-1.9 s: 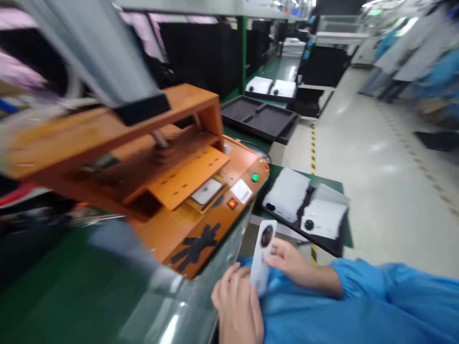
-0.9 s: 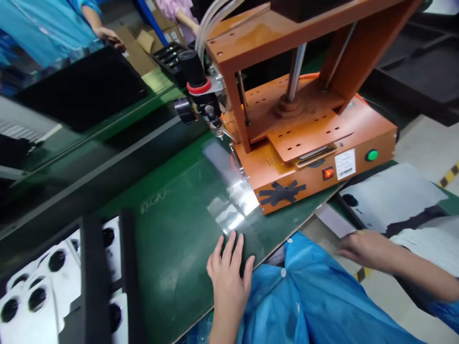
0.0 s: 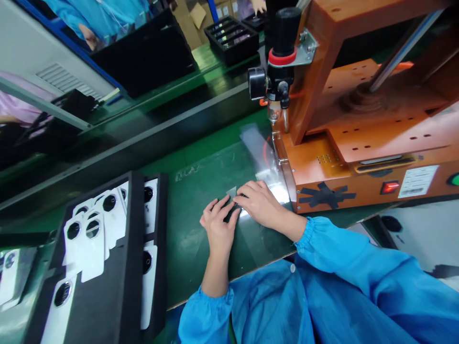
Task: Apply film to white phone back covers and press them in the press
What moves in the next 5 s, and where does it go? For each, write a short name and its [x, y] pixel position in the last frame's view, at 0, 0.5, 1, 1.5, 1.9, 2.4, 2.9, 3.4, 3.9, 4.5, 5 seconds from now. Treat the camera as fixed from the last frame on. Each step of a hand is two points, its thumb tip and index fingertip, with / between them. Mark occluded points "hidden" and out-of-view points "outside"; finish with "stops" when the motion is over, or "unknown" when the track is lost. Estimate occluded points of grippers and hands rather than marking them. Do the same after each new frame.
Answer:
white phone back cover: [93, 247] [93, 247] [93, 247] [90, 241] [36, 276] [243, 242] [247, 235] stops
left hand: [237, 209]/[235, 203] [247, 218]/[237, 194] [178, 228]/[164, 210] [95, 245]/[86, 250] [59, 285]/[6, 287] [248, 256]/[222, 233] [262, 263]/[250, 242] stops
right hand: [238, 203]/[236, 202] [251, 214]/[250, 213] [269, 228]/[267, 229] [268, 229]/[266, 230] [269, 230]/[265, 231] [246, 205]/[247, 208] [240, 210]/[239, 214] [236, 213]/[238, 218] [239, 210]/[241, 214] [237, 211]/[240, 213] [247, 209]/[239, 206]

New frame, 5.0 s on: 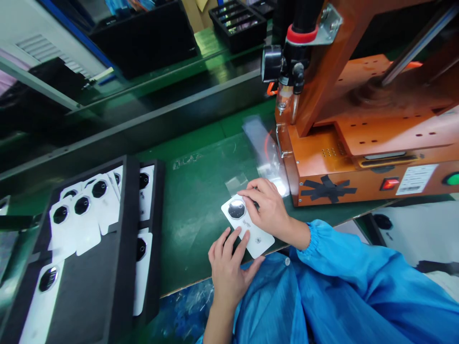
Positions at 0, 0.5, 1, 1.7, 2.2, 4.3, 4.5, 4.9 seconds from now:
white phone back cover: hidden [388, 161] [388, 161] [388, 161] [399, 144] hidden [376, 280] [378, 275]
white phone back cover: [247, 226] [252, 223] outside outside outside [399, 140] [389, 140] [391, 145]
right hand: [249, 199]/[240, 196] [263, 254]/[259, 250] outside/[442, 265] outside outside [396, 144]/[374, 136] [392, 145]/[372, 139] [371, 167]/[372, 144]

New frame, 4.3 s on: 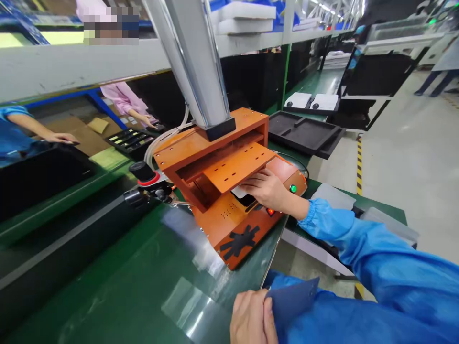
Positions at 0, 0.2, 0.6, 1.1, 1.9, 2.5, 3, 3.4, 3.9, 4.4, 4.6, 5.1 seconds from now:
white phone back cover: hidden [286, 296] [283, 292] [275, 281] [301, 283] [367, 257] [366, 253] stops
white phone back cover: [245, 189] [243, 190] [246, 192] [251, 198] stops
clear plastic film sheet: [190, 309] [190, 309] [190, 309] [190, 309] [190, 309] [190, 309] [182, 293] [152, 277] [186, 296] outside outside hidden
clear plastic film sheet: hidden hidden hidden hidden hidden hidden hidden [172, 302] [175, 320] [179, 341] [188, 307] [187, 303]
right hand: [248, 190]/[237, 190] [247, 191]/[239, 191] [247, 208]/[240, 193] [300, 206]/[296, 197] [310, 261]/[306, 284] [375, 254]/[371, 252] [277, 284]/[282, 279] [184, 326]/[187, 325] [189, 296]/[174, 300] [198, 337]/outside [190, 313]/[186, 318] [181, 294]/[186, 293]

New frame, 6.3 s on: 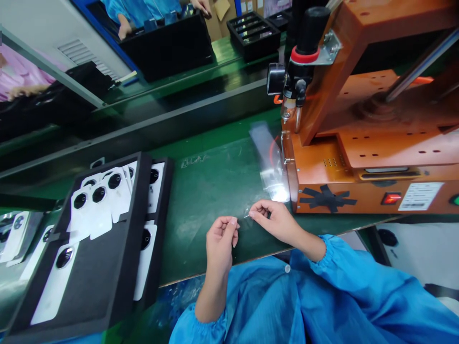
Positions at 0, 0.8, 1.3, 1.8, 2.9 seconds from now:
right hand: [250, 213]/[251, 216] [245, 229]/[246, 228] [255, 241]/[253, 238] [259, 245]/[262, 241] [266, 249]/[267, 248]

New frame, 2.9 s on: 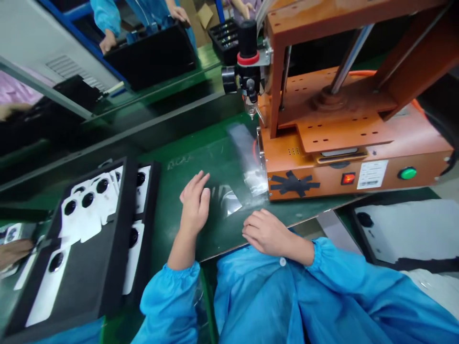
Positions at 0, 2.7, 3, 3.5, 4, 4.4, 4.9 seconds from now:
white phone back cover: [48, 285] [7, 296] [217, 218] [241, 223] [237, 215] stops
clear plastic film sheet: [226, 200] [212, 184] stops
left hand: [212, 192]/[213, 180] [2, 289]/[8, 281] [206, 220]/[199, 207] [234, 251]/[234, 226] [245, 240]/[236, 220] stops
right hand: [245, 235]/[247, 235] [218, 201]/[226, 205] [223, 181]/[225, 187] [229, 181]/[228, 185] [226, 197]/[225, 201] [228, 195]/[228, 198] [229, 195]/[230, 198]

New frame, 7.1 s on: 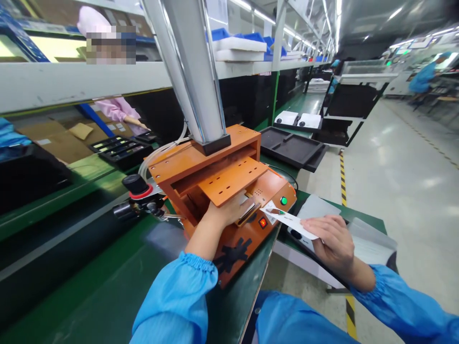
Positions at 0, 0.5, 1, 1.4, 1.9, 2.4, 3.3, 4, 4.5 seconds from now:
white phone back cover: hidden hidden [265, 307] [254, 309] [255, 286] [258, 288] [313, 278] [355, 272] [331, 266]
white phone back cover: [289, 221] [273, 199] [235, 205] [238, 204] [242, 210] stops
right hand: [314, 232]/[305, 229] [291, 210]/[282, 206] [242, 208]/[233, 206] [248, 208]/[235, 207] [289, 211]/[281, 202] [292, 216]/[285, 205] [320, 275]/[315, 267] [355, 270]/[355, 266] [280, 305]/[269, 305]

